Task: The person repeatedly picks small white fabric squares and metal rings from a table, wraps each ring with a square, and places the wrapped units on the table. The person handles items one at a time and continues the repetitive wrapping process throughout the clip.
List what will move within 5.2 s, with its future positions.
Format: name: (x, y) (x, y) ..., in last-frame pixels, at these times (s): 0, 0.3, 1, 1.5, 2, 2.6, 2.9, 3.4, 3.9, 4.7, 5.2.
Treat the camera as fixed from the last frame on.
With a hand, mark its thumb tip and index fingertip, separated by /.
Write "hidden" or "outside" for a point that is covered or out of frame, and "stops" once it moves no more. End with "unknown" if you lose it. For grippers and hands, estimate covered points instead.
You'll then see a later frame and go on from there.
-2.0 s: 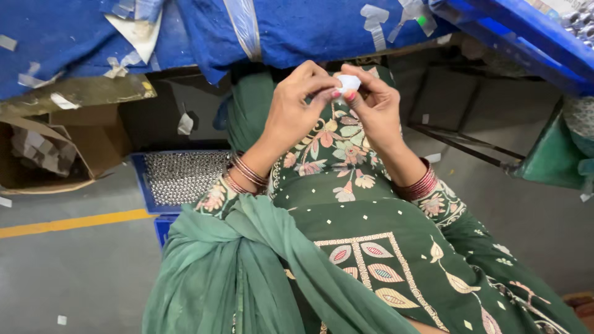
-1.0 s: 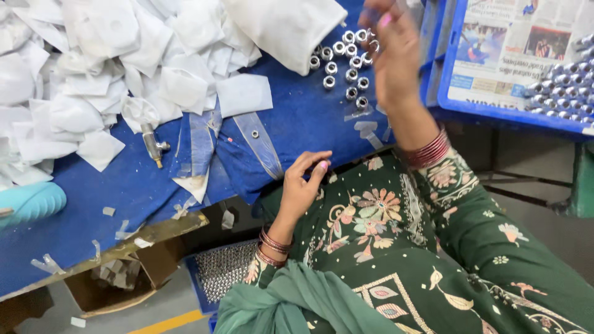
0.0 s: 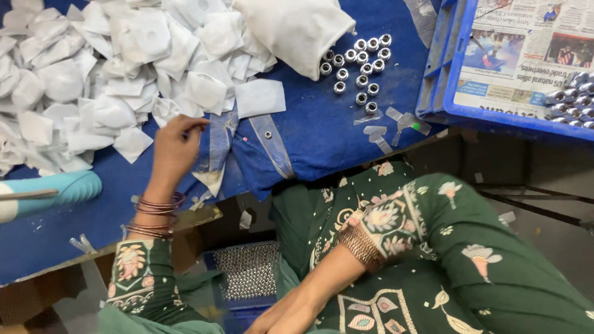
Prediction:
large white cloth bag: (297, 32) (297, 32) (297, 32) (297, 32) outside (316, 18) (318, 26) (305, 29) (288, 37) (307, 41) (307, 41)
bunch of white fabric squares: hidden hidden hidden hidden hidden hidden hidden (339, 57) (322, 52) (315, 94) (318, 112)
left hand: (197, 128)/(206, 122) (168, 143)/(178, 137) (187, 152)/(192, 145) (303, 141)/(309, 136) (315, 40)/(318, 8) (305, 23)/outside (301, 24)/(291, 10) (336, 53)/(324, 48) (319, 50)/(291, 36) (313, 104)/(301, 84) (324, 110)/(310, 114)

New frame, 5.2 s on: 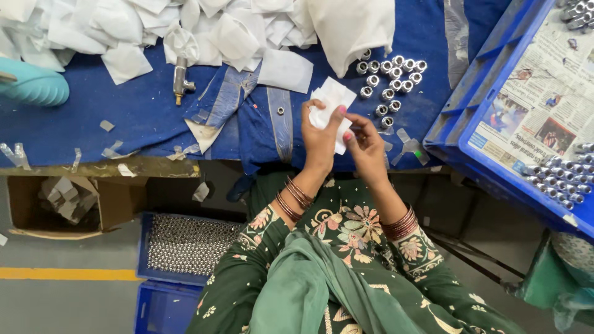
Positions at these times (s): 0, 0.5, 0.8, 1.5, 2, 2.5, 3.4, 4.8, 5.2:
bunch of white fabric squares: (331, 109) (324, 147) (311, 159) hidden hidden (324, 207) stops
white fabric square: hidden (339, 170) (352, 186) (347, 187) (356, 153) (314, 152) (340, 149) (353, 153) (360, 154)
chrome ring fitting: (381, 110) (381, 110) (381, 110) (381, 110) (381, 110) (381, 110) (381, 110) (339, 138) (340, 144)
left hand: (341, 110)/(325, 109) (314, 134)/(306, 124) (304, 151)/(302, 138) (331, 205)/(333, 186) (333, 211)/(334, 201) (325, 171)/(324, 164) (347, 125)/(352, 114) (331, 139)/(335, 134) (338, 151)/(347, 160)
right hand: (345, 135)/(347, 120) (341, 181)/(348, 184) (370, 190)/(370, 190) (372, 186)/(367, 182) (378, 164)/(380, 162) (324, 166)/(327, 165) (342, 166)/(341, 157) (364, 174)/(362, 156) (370, 171)/(366, 156)

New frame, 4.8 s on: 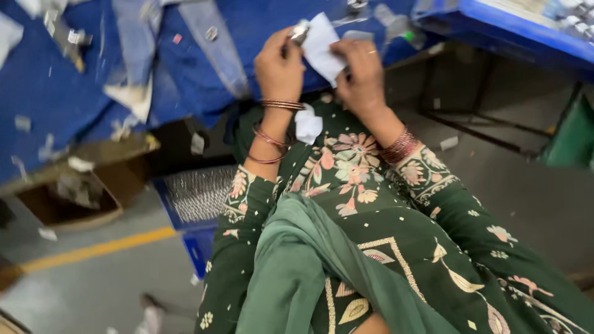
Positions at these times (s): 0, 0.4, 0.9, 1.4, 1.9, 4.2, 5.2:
white fabric square: (324, 46) (333, 46) (334, 46) (330, 60) (323, 92) hidden hidden
chrome ring fitting: (299, 32) (298, 41) (332, 77) hidden hidden hidden hidden
left hand: (292, 37)/(295, 28) (303, 51)/(316, 59) (325, 77)/(320, 68) (318, 80)/(303, 66) (326, 86)/(330, 73) (293, 103)/(295, 95) (315, 132)/(309, 113)
right hand: (346, 70)/(335, 47) (351, 64)/(341, 46) (348, 58)/(341, 42) (331, 89)/(316, 69) (346, 69)/(326, 58) (346, 49)/(346, 55) (351, 90)/(351, 85)

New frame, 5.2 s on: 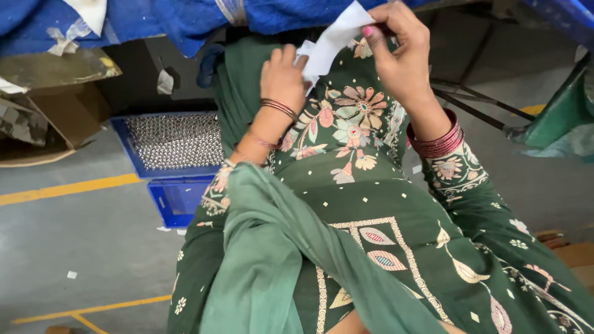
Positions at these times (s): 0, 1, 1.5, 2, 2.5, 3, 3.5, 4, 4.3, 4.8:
white fabric square: (339, 35) (336, 7) outside (351, 8) (349, 0) outside outside outside (333, 23) (339, 27)
chrome ring fitting: hidden hidden hidden hidden (335, 0) outside (342, 16) hidden hidden hidden
left hand: (309, 80)/(305, 56) (336, 29)/(329, 14) outside unknown
right hand: (364, 31)/(365, 25) (354, 12)/outside outside (371, 13)/outside (369, 15)/outside (373, 12)/outside outside (347, 33)/(338, 10) (350, 32)/(347, 9) (356, 28)/outside

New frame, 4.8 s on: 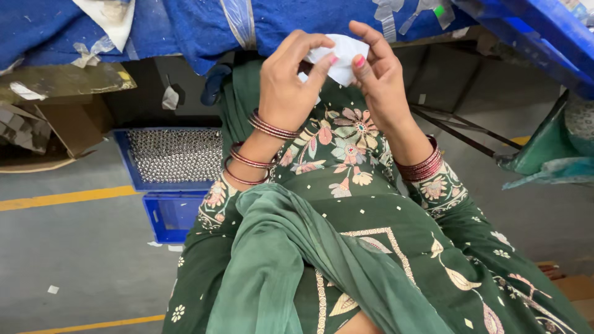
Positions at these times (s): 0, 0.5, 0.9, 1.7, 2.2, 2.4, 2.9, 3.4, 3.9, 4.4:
white fabric square: (340, 57) (358, 64) (366, 61) (346, 34) hidden hidden hidden hidden hidden hidden
left hand: (334, 58)/(327, 41) (344, 80)/(356, 63) (346, 80)/(353, 62) (332, 62)/(335, 35) (306, 65)/(314, 57) (287, 57)/(297, 50) (294, 80)/(310, 69) (304, 76)/(312, 67) (328, 68)/(328, 64) (334, 66)/(334, 61)
right hand: (355, 59)/(352, 27) (360, 71)/(360, 46) (363, 69)/(363, 40) (367, 25)/(358, 1) unknown

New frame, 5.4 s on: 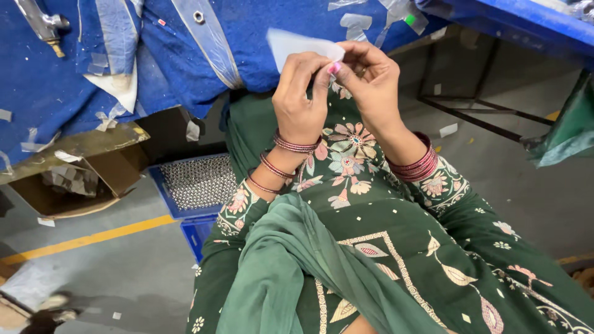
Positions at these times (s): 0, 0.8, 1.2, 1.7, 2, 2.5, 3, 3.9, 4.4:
white fabric square: (299, 48) (308, 15) (313, 14) (327, 13) (333, 5) outside (324, 28) (302, 88) (318, 76)
chrome ring fitting: hidden outside (300, 26) (304, 10) (295, 18) (313, 38) (311, 60) hidden hidden
left hand: (332, 67)/(327, 60) outside (302, 20)/(296, 11) (299, 13)/outside (294, 30)/(312, 32) (302, 40)/(300, 28) (308, 66)/(301, 62) (297, 91)/(300, 78) (314, 91)/(311, 74)
right hand: (336, 67)/(337, 46) (309, 58)/(303, 9) (314, 55)/(319, 1) (332, 48)/outside (335, 43)/outside (343, 34)/(343, 23) (324, 60)/(314, 41) (318, 72)/(302, 59) (318, 80)/(315, 57)

